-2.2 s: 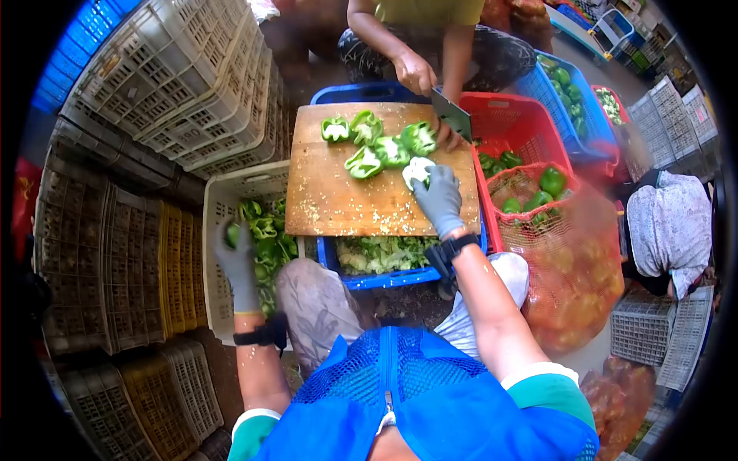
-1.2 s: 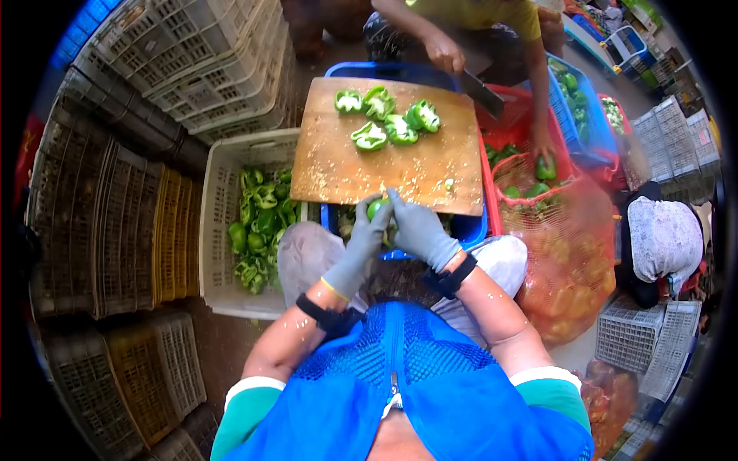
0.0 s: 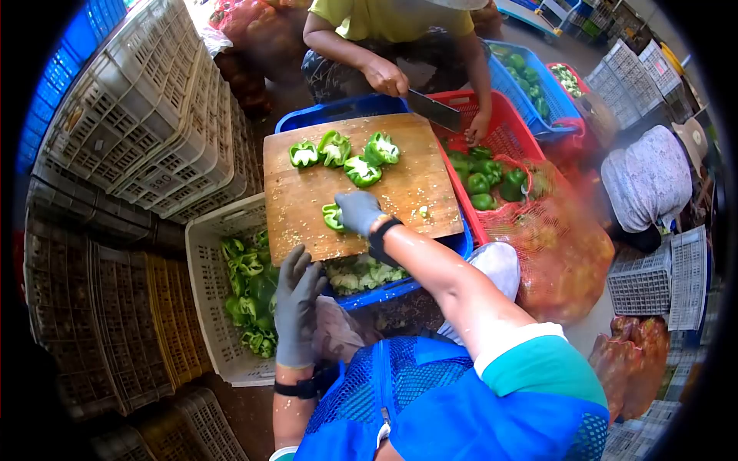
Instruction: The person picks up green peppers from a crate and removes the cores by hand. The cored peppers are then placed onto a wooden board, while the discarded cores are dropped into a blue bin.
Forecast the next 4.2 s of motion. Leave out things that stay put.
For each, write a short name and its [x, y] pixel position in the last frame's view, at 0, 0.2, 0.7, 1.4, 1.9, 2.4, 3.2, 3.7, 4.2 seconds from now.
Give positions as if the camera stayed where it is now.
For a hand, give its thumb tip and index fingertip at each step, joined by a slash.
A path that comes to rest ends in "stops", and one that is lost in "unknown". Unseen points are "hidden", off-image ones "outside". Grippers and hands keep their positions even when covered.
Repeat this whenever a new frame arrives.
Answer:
green pepper half: [334, 216] [334, 275] [250, 296] hidden hidden hidden hidden hidden hidden
green pepper half: [362, 171] [362, 171] [356, 165] [388, 302] [348, 272] [229, 288] hidden hidden hidden
green pepper half: [334, 148] [334, 148] [334, 148] [334, 148] [334, 148] [334, 148] [374, 274] [346, 263] [347, 320]
left hand: [312, 269]/[296, 249] [342, 270]/[329, 251] [270, 296]/[236, 277] [381, 270]/[384, 266] [350, 255]/[348, 238] [236, 284]/[214, 273] [384, 266]/[378, 251] [336, 257]/[333, 256] [351, 341]/[349, 321]
right hand: [340, 213]/[339, 206] [351, 266]/[345, 254] [350, 181]/[356, 165] [390, 306]/[387, 285] [352, 295]/[362, 282] [335, 183]/[341, 166] [386, 297]/[378, 280] [401, 283]/[414, 265] [404, 283]/[402, 279]

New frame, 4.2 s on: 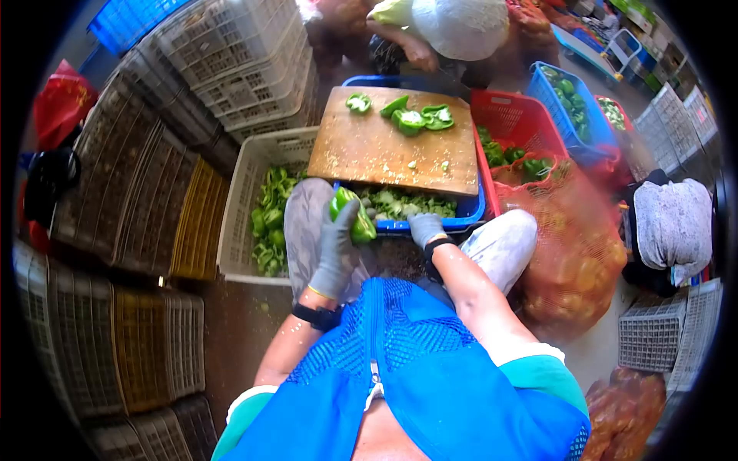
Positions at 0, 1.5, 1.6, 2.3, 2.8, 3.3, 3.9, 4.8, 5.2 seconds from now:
wooden cutting board: [397, 141] [397, 141] [397, 141] [397, 141] [400, 159] [397, 148] [410, 145] [404, 140] [404, 140]
green pepper half: [408, 121] [407, 229] [416, 233] [325, 202] [263, 181] [265, 241] [270, 240] hidden hidden
green pepper half: [437, 116] [437, 116] [437, 116] [437, 116] [437, 116] [437, 116] [437, 116] [375, 135] [359, 151]
left hand: [346, 200]/[352, 194] [414, 205]/[411, 192] [424, 223]/[421, 195] [387, 211]/[387, 188] [278, 173]/[262, 162] [276, 238]/[265, 233] [282, 240]/[271, 237] [368, 147]/[359, 136] [374, 160]/[375, 148]
right hand: [414, 222]/[413, 221] [411, 211]/[408, 204] [420, 209]/[412, 208] [406, 199]/[417, 195] [413, 198]/[408, 199] [409, 184]/[405, 187] [444, 169]/[435, 174] [390, 156]/[396, 145] [376, 167]/[380, 156]

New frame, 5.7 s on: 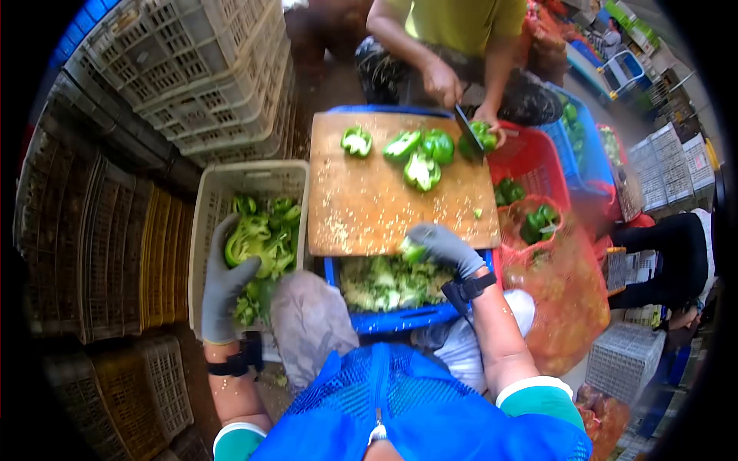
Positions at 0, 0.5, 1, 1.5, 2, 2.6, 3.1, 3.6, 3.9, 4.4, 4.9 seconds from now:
green pepper half: [401, 145] [401, 145] [401, 145] [401, 145] [401, 145] [401, 145] [401, 145] [367, 156] [324, 225] [209, 231] hidden
green pepper half: [421, 171] [408, 206] [405, 239] [367, 216] [279, 220] hidden hidden hidden hidden hidden hidden
green pepper half: hidden hidden hidden [416, 193] [416, 193] [407, 230] [260, 245] hidden hidden hidden hidden
left hand: [266, 264]/[245, 217] [380, 212]/[381, 216] [413, 243]/[409, 214] [382, 215]/[360, 197] [254, 205]/[257, 205] [219, 233]/[226, 222] [279, 224]/[258, 214] [293, 224]/[290, 205] [303, 210]/[313, 206] [213, 220]/[208, 222] [294, 269]/[286, 251]
right hand: [413, 234]/[414, 229] [404, 219]/[410, 198] [414, 251]/[419, 233] [394, 225]/[401, 209] [395, 251]/[392, 240] [405, 239]/[410, 226] [366, 254]/[380, 243] [356, 171]/[365, 158] [322, 236]/[327, 218] [374, 268]/[378, 255] [397, 207]/[401, 188]

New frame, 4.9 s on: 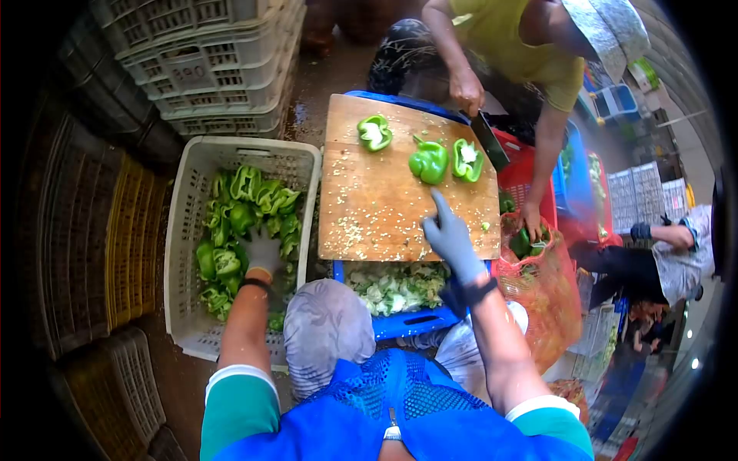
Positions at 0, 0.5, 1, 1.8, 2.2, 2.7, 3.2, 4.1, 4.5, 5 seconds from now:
green pepper half: [374, 133] [369, 128] [361, 253] hidden hidden hidden hidden hidden hidden hidden
green pepper half: [428, 161] [428, 161] [428, 161] [389, 164] [433, 245] [447, 311] [469, 290] hidden hidden hidden
green pepper half: [467, 160] [467, 160] [467, 160] [467, 160] [467, 160] [467, 160] [467, 160] [467, 160] [467, 160] [426, 223]
green pepper half: hidden hidden hidden [459, 199] [459, 199] [459, 199] [459, 199] [434, 297] [302, 285] hidden
left hand: [287, 266]/[277, 244] [243, 331]/[233, 307] [383, 239]/[385, 227] [345, 286]/[341, 258] [412, 272]/[415, 255] [443, 323]/[452, 299] [405, 291]/[403, 286] [434, 287]/[437, 280] [318, 280]/[295, 249] [394, 276]/[377, 251]
right hand: [426, 218]/[431, 196] [367, 139]/[366, 127] [358, 283]/[346, 244] [398, 186]/[391, 159] [456, 262]/[438, 242] [459, 332]/[452, 312] [491, 293]/[474, 282] [435, 334]/[439, 320] [429, 289]/[431, 270] [413, 250]/[416, 228]

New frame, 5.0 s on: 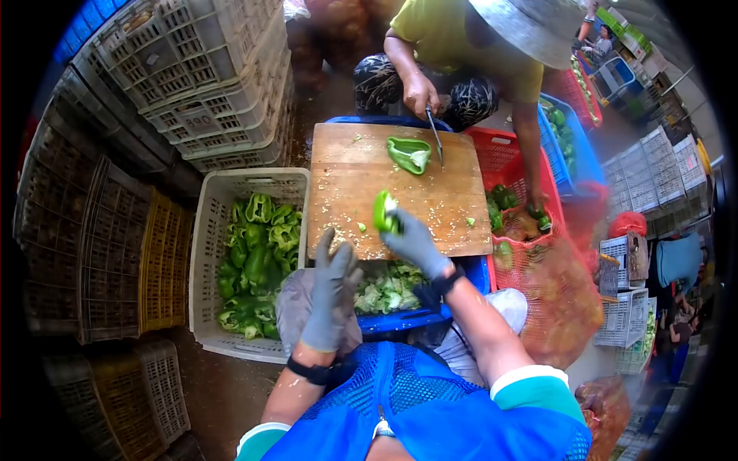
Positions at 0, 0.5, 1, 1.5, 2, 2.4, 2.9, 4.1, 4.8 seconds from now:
green pepper half: [386, 212] [420, 312] [305, 275] hidden hidden hidden hidden hidden hidden
green pepper half: [408, 153] [408, 153] [408, 153] [412, 172] [426, 327] [258, 305] hidden hidden hidden
green pepper half: hidden hidden hidden hidden [525, 255] [525, 255] [395, 179] hidden hidden
green pepper half: hidden hidden hidden hidden [459, 172] [459, 172] [459, 172] [459, 172] [398, 280]
left hand: [343, 250]/[338, 237] [429, 296]/[430, 287] [308, 271]/[294, 246] [316, 281]/[311, 258] [403, 292]/[396, 270] [253, 270]/[212, 252] [339, 294]/[334, 274] [245, 286]/[231, 269] [377, 260]/[395, 255]
right hand: [384, 240]/[386, 221] [420, 304]/[418, 278] [417, 278]/[421, 274] [399, 193]/[398, 178] [409, 352]/[416, 326] [412, 311]/[421, 290] [385, 183]/[386, 167] [425, 206]/[426, 188] [405, 273]/[399, 257]

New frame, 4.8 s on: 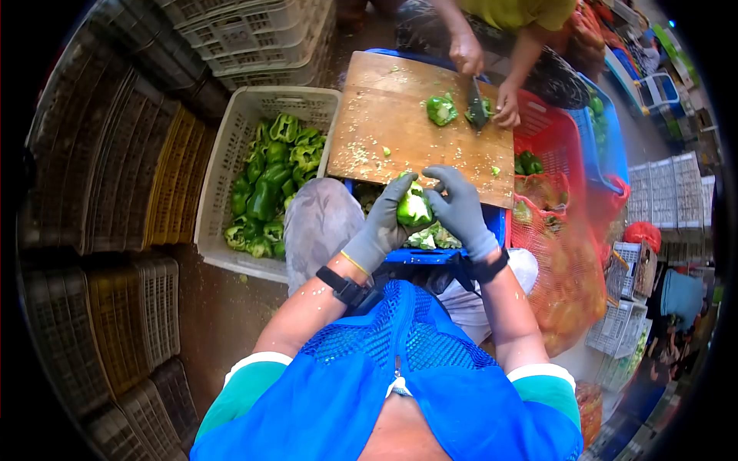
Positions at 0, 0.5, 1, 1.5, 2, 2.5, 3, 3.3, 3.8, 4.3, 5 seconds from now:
green pepper half: [415, 207] [388, 195] hidden hidden hidden hidden hidden hidden hidden hidden hidden
green pepper half: [442, 109] [442, 109] [453, 125] [377, 193] hidden hidden hidden hidden hidden hidden hidden
green pepper half: [479, 112] [479, 112] [479, 112] [479, 112] [479, 112] [430, 182] [430, 198] hidden hidden hidden hidden
green pepper half: hidden hidden hidden hidden hidden hidden [459, 96] [459, 96] [389, 107] [411, 184] hidden
left hand: [399, 175]/[418, 175] [368, 159]/[371, 162] [312, 173]/[294, 153] [378, 163]/[364, 143] [254, 187]/[241, 172] [408, 175]/[400, 162] [419, 198]/[419, 191] [300, 173]/[281, 141] [364, 156]/[370, 152] [432, 198]/[433, 189] [342, 161]/[324, 127]
right hand: [425, 194]/[422, 177] [398, 237]/[411, 218] [402, 117]/[412, 102] [362, 194]/[366, 172] [435, 184]/[444, 169] [409, 195]/[413, 176] [431, 217]/[434, 201] [434, 163]/[436, 148] [411, 126]/[411, 117] [413, 235]/[409, 210] [448, 136]/[449, 128]

